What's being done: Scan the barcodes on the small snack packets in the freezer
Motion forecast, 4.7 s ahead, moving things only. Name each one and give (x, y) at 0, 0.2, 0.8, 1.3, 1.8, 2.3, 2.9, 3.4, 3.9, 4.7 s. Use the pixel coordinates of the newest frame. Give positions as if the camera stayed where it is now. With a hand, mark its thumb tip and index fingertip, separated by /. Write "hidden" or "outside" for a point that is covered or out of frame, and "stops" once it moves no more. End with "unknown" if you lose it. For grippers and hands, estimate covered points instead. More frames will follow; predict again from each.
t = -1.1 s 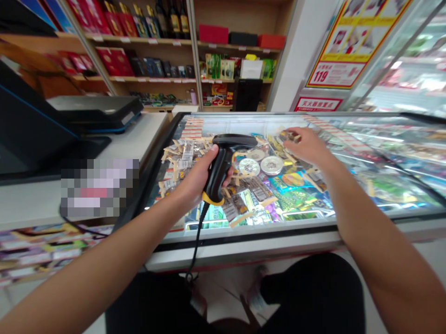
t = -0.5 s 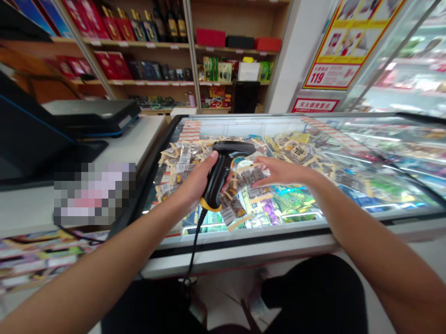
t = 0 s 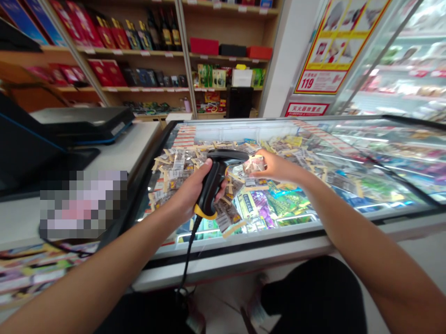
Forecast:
black and yellow barcode scanner: (214, 180) (213, 180) (212, 178) (210, 176) (210, 175) (213, 174) (220, 177) (204, 167) (206, 169) (198, 164)
small tan-edged snack packet: (255, 164) (255, 164) (256, 164) (274, 160) (283, 149) hidden hidden hidden hidden hidden
small tan-edged snack packet: hidden hidden hidden hidden hidden (251, 146) (256, 133) (281, 144) hidden hidden
small tan-edged snack packet: hidden hidden hidden hidden hidden hidden hidden hidden (231, 157) (233, 148)
left hand: (216, 155)/(227, 177) (215, 155)/(226, 176) (209, 157)/(225, 174) (205, 158)/(222, 171) (205, 156)/(222, 170) (216, 159)/(221, 180) (224, 170)/(224, 186) (203, 148)/(213, 168) (205, 147)/(214, 168) (189, 142)/(205, 162)
right hand: (248, 177)/(250, 161) (249, 177)/(250, 160) (250, 176)/(251, 158) (271, 171)/(272, 153) (279, 158)/(279, 143) (243, 153)/(253, 147) (255, 138)/(259, 127) (279, 150)/(284, 140) (225, 157)/(233, 157) (235, 160)/(237, 153)

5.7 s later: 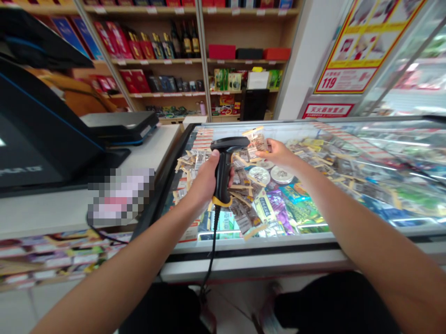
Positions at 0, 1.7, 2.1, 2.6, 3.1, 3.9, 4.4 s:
black and yellow barcode scanner: (224, 167) (228, 172) (230, 172) (242, 182) (243, 180) (236, 173) (233, 170)
small tan-edged snack packet: hidden (255, 159) (271, 147) (276, 143) (278, 142) hidden hidden
small tan-edged snack packet: hidden hidden hidden hidden hidden (260, 162) (263, 152)
left hand: (219, 145)/(231, 166) (228, 150)/(234, 172) (231, 151)/(238, 172) (250, 165)/(249, 189) (246, 165)/(251, 188) (239, 156)/(241, 176) (239, 152)/(237, 173)
right hand: (254, 154)/(256, 147) (252, 156)/(250, 153) (269, 153)/(274, 147) (271, 138)/(274, 137) (272, 138)/(274, 135) (253, 167)/(260, 154) (258, 163)/(259, 144)

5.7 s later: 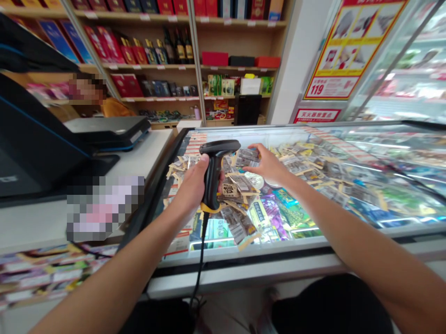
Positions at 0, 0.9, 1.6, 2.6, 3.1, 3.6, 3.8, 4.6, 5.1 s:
black and yellow barcode scanner: (213, 172) (212, 177) (209, 170) (221, 179) (223, 182) (223, 184) (222, 181) (222, 183) (216, 177)
small tan-edged snack packet: (247, 157) (258, 153) hidden hidden hidden hidden hidden hidden hidden
small tan-edged snack packet: (242, 183) (242, 183) (242, 183) (242, 183) (255, 181) (259, 172) (272, 162) (271, 162) hidden
left hand: (211, 150)/(221, 170) (202, 167)/(221, 170) (199, 152)/(216, 168) (221, 157)/(228, 184) (228, 163)/(230, 187) (228, 159)/(232, 182) (225, 157)/(232, 179) (222, 158)/(230, 181) (212, 151)/(224, 176)
right hand: (243, 169)/(247, 150) (257, 164)/(258, 146) (225, 167)/(231, 164) unknown

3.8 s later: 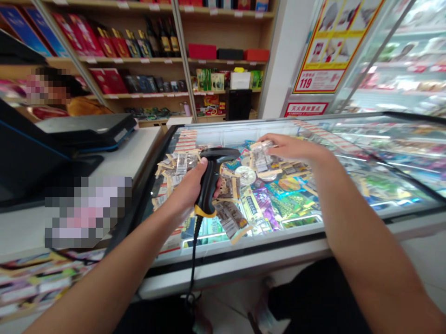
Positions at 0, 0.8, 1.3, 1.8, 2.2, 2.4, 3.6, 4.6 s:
black and yellow barcode scanner: (210, 177) (211, 179) (204, 173) (195, 163) (201, 168) (200, 168) (216, 175) (211, 174)
small tan-edged snack packet: (228, 187) (228, 187) (221, 190) (238, 157) (225, 177) (226, 186) (251, 157) hidden
left hand: (212, 153)/(221, 175) (210, 154)/(219, 177) (199, 147)/(213, 173) (184, 139)/(205, 162) (192, 143)/(208, 166) (192, 142)/(209, 166) (220, 162)/(217, 179) (214, 155)/(217, 180)
right hand: (265, 154)/(257, 147) (257, 161)/(258, 153) (224, 211)/(216, 183) (243, 162)/(234, 155) (234, 161)/(234, 160) (230, 167)/(231, 164) (246, 140)/(244, 146) (233, 192)/(235, 176)

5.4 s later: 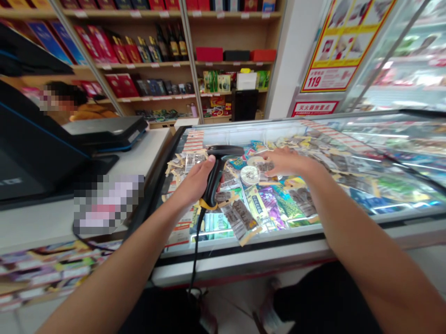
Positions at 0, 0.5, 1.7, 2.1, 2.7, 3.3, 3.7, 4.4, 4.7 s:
black and yellow barcode scanner: (215, 173) (213, 171) (212, 170) (203, 162) (207, 165) (211, 172) (207, 169) (205, 165) (205, 165)
small tan-edged snack packet: hidden (230, 172) (249, 161) (266, 157) hidden hidden hidden hidden hidden
small tan-edged snack packet: (240, 221) (240, 221) (240, 221) (240, 221) (237, 184) (250, 160) (268, 157) hidden hidden
small tan-edged snack packet: hidden hidden hidden (214, 205) (214, 205) (214, 205) (214, 205) (221, 191) (238, 164)
left hand: (218, 153)/(221, 178) (214, 149)/(221, 172) (213, 149)/(217, 172) (198, 138)/(210, 163) (205, 145)/(215, 167) (214, 148)/(218, 173) (207, 144)/(215, 169) (201, 142)/(211, 165) (205, 144)/(213, 165)
right hand: (266, 176)/(261, 161) (222, 177)/(231, 168) (254, 153)/(242, 144) (265, 157)/(264, 147) (236, 189)/(236, 174) (244, 168)/(249, 156) (265, 161)/(271, 147) (233, 197)/(226, 183) (239, 154)/(238, 155)

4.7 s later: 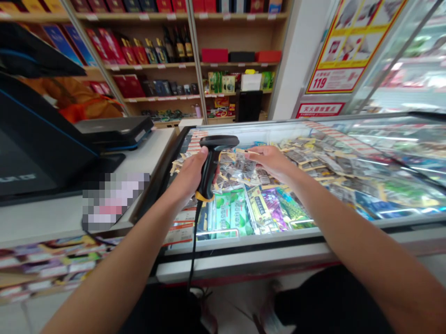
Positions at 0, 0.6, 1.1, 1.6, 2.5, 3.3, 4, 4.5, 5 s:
black and yellow barcode scanner: (210, 164) (215, 171) (204, 161) (207, 162) (207, 168) (203, 163) (196, 158) (204, 160) (207, 163)
small tan-edged snack packet: (242, 164) (253, 161) hidden hidden hidden hidden hidden hidden hidden
small tan-edged snack packet: hidden hidden hidden (221, 180) (246, 163) (280, 164) hidden hidden hidden
small tan-edged snack packet: hidden hidden hidden hidden hidden hidden (221, 153) (250, 144) (256, 150)
left hand: (211, 144)/(218, 165) (220, 150)/(221, 174) (201, 137)/(211, 162) (203, 138)/(214, 168) (213, 146)/(215, 172) (205, 141)/(211, 164) (194, 139)/(201, 161) (197, 138)/(210, 160) (202, 138)/(217, 162)
right hand: (243, 155)/(242, 155) (253, 149)/(250, 150) (242, 155)/(244, 160) (209, 187)/(217, 178) (248, 147)/(243, 147) (286, 158)/(285, 159) (220, 154)/(227, 152) (241, 156)/(249, 151) (245, 160)/(250, 155)

